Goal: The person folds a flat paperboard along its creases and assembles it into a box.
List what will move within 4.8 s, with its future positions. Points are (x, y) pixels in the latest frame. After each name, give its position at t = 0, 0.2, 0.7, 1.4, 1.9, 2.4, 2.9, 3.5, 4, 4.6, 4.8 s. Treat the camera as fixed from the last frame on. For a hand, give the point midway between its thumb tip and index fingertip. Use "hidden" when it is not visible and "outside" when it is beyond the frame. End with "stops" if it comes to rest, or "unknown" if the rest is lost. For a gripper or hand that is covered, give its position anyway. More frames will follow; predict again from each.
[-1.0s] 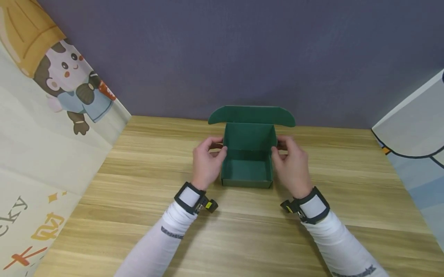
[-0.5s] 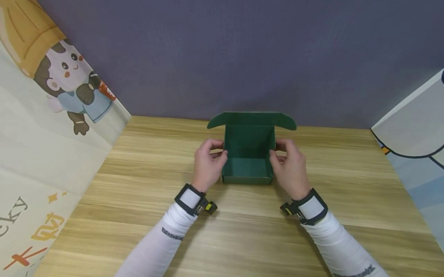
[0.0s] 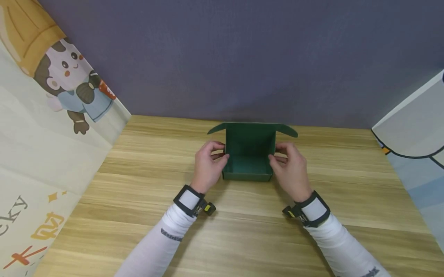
green paperboard box: (249, 152) (249, 153) (248, 156) (246, 160) (245, 162) (247, 164) (246, 165) (247, 165) (248, 165) (246, 169) (246, 169)
left hand: (229, 152) (229, 154) (223, 155) (208, 138) (219, 143) (225, 152) (226, 155) (227, 157) (230, 158) (229, 161) (229, 162)
right hand: (275, 152) (275, 153) (278, 157) (289, 147) (288, 147) (281, 154) (277, 159) (273, 160) (273, 159) (270, 164) (270, 164)

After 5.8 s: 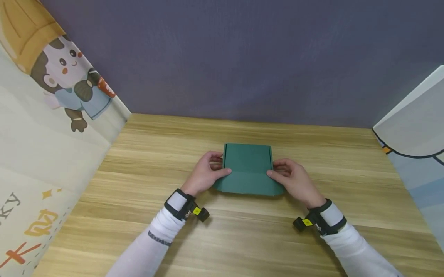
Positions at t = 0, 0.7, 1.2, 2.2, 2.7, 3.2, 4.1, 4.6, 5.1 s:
green paperboard box: (248, 168) (254, 148) (256, 148) (244, 170) (244, 171) (244, 171) (246, 169) (246, 167) (246, 165)
left hand: (228, 163) (233, 149) (231, 140) (214, 156) stops
right hand: (273, 168) (282, 151) (284, 141) (274, 161) (274, 162) (274, 162) (283, 160) (287, 159) (282, 159)

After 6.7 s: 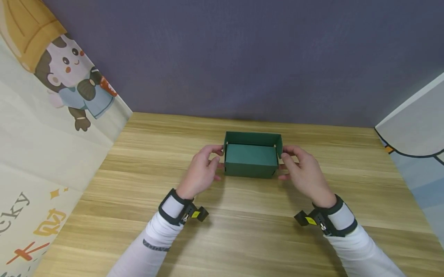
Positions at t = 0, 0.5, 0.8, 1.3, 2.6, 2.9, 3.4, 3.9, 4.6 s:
green paperboard box: (252, 155) (252, 154) (252, 154) (252, 154) (252, 161) stops

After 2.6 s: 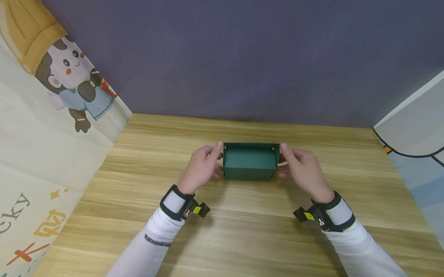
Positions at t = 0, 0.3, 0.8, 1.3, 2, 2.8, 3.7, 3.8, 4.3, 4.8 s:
right hand: (282, 152) (282, 152) (281, 153) (281, 154) (280, 155) (279, 154) (278, 162) stops

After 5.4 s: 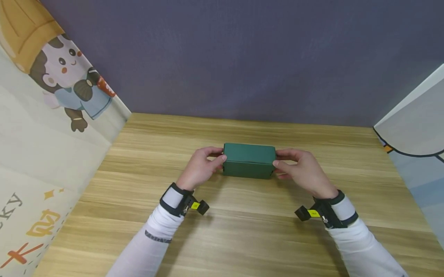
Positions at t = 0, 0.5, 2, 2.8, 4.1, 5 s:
green paperboard box: (249, 160) (255, 147) (254, 142) (249, 152) (249, 159) (248, 164)
left hand: (227, 154) (233, 143) (230, 140) (223, 147) (227, 154) (227, 157)
right hand: (276, 158) (281, 143) (286, 140) (283, 144) (276, 152) (275, 157)

